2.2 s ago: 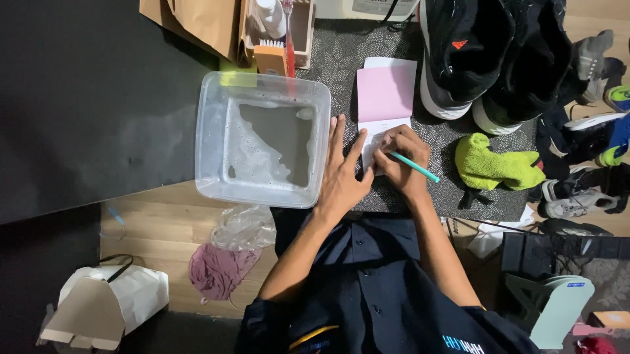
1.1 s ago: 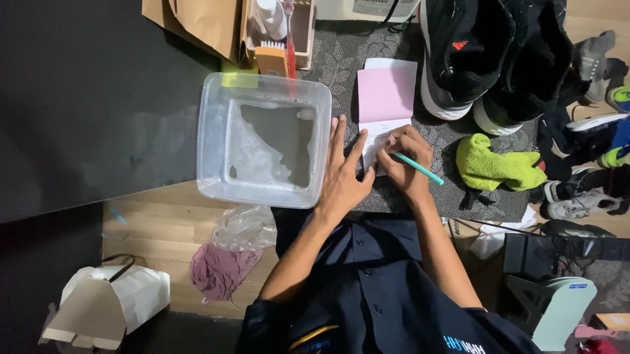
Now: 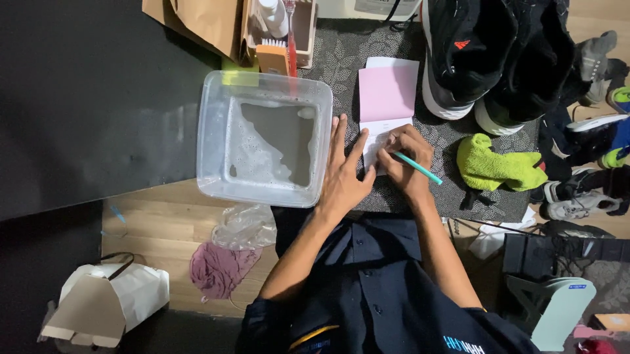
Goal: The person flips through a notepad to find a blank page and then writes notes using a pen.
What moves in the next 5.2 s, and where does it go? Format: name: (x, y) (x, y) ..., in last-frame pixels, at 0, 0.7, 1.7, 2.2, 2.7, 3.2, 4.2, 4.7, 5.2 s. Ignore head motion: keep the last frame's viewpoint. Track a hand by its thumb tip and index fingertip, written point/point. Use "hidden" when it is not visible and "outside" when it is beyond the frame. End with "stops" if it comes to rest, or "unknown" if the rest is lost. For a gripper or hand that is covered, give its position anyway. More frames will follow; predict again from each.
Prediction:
teal pen: (413, 164) (440, 152) (470, 156) (425, 158) (411, 160) (420, 159) (444, 159) (447, 151) (441, 155)
pink and white notepad: (387, 119) (388, 120) (399, 118) (385, 118) (385, 117) (384, 117) (387, 129) (393, 135) (392, 133)
left hand: (370, 168)/(367, 131) (391, 176)/(368, 128) (385, 167)/(363, 135) (388, 181)/(358, 140) (359, 145)/(373, 131) (359, 145)/(356, 113) (370, 145)/(347, 108) (377, 153)/(352, 105) (374, 152)/(348, 107)
right hand: (380, 147)/(390, 153) (424, 126)/(426, 132) (451, 128)/(448, 120) (402, 155)/(409, 133) (400, 157)/(399, 135) (401, 155)/(409, 135) (419, 151)/(432, 131) (419, 144)/(438, 126) (416, 145)/(420, 133)

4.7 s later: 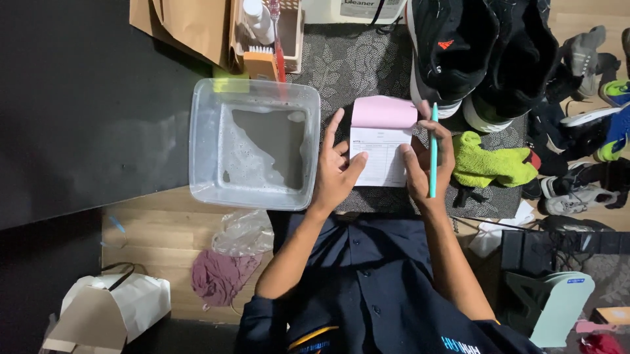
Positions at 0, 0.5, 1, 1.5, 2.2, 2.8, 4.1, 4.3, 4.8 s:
teal pen: (434, 149) (428, 154) (421, 143) (427, 145) (435, 144) (429, 137) (426, 132) stops
pink and white notepad: (382, 136) (380, 134) (373, 132) (374, 137) (379, 138) (377, 122) (367, 113) stops
left hand: (366, 154)/(340, 108) (363, 154)/(336, 110) (356, 152)/(332, 110) (360, 149)/(331, 110) (365, 147)/(333, 107) (361, 148)/(347, 119) (368, 140)/(369, 114) (367, 140)/(369, 114) (363, 140)/(363, 109)
right hand: (407, 144)/(424, 125) (403, 145)/(406, 133) (396, 140)/(399, 124) (398, 139)/(405, 125) (404, 138)/(416, 121) (401, 131)/(417, 121) (395, 125)/(391, 122) (394, 125)/(391, 121) (389, 128)/(390, 123)

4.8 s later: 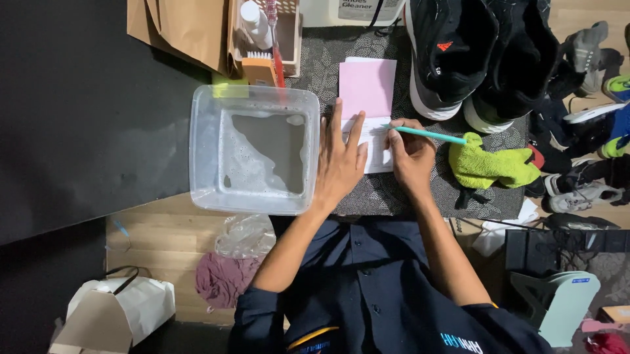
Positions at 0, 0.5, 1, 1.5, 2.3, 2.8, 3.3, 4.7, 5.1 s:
teal pen: (424, 134) (415, 132) (408, 139) (404, 141) (405, 141) (407, 141) stops
left hand: (363, 143)/(364, 112) (364, 152)/(368, 128) (363, 152)/(367, 131) (364, 152)/(367, 131) (363, 151)/(366, 131) (364, 152)/(367, 131) (364, 152)/(367, 131) (365, 151)/(371, 133) (365, 150)/(371, 132)
right hand: (390, 131)/(391, 126) (380, 127)/(385, 124) (379, 133)/(382, 133) (376, 132)/(380, 135) (377, 131)/(382, 135) (376, 131)/(380, 135) (378, 132)/(381, 135) stops

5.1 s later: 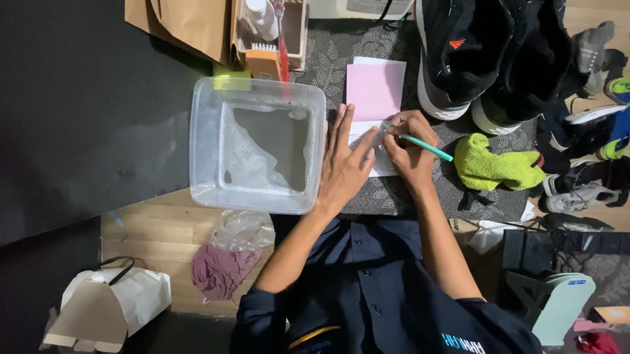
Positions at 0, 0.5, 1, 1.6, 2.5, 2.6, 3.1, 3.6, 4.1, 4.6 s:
teal pen: (417, 143) (415, 142) (419, 143) (417, 142) (428, 143) (433, 140) (421, 142) (418, 141) (419, 141) (428, 140)
right hand: (388, 128)/(391, 132) (386, 129)/(388, 133) (391, 128)/(393, 132) (388, 129)/(391, 132) (395, 129)/(396, 131) (402, 126)/(403, 129) (390, 129)/(394, 133) (387, 129)/(391, 133) (388, 130)/(392, 133) (400, 124)/(403, 125)

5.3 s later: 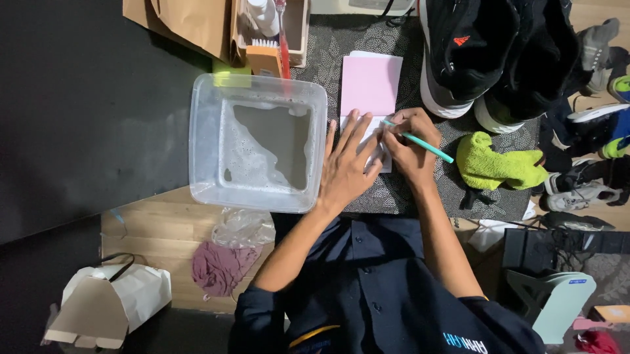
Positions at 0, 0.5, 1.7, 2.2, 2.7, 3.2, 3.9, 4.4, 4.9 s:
left hand: (380, 158)/(380, 139) (380, 158)/(379, 142) (380, 159)/(380, 140) (379, 159)/(380, 139) (380, 159)/(381, 138) (380, 157)/(381, 138) (380, 158)/(380, 138) (383, 175)/(372, 137) (387, 175)/(379, 139)
right hand: (386, 127)/(392, 130) (386, 127)/(392, 133) (388, 130)/(394, 134) (390, 129)/(395, 133) (389, 128)/(394, 134) (392, 129)/(397, 134) (391, 129)/(396, 135) (396, 126)/(402, 130) (397, 126)/(407, 135)

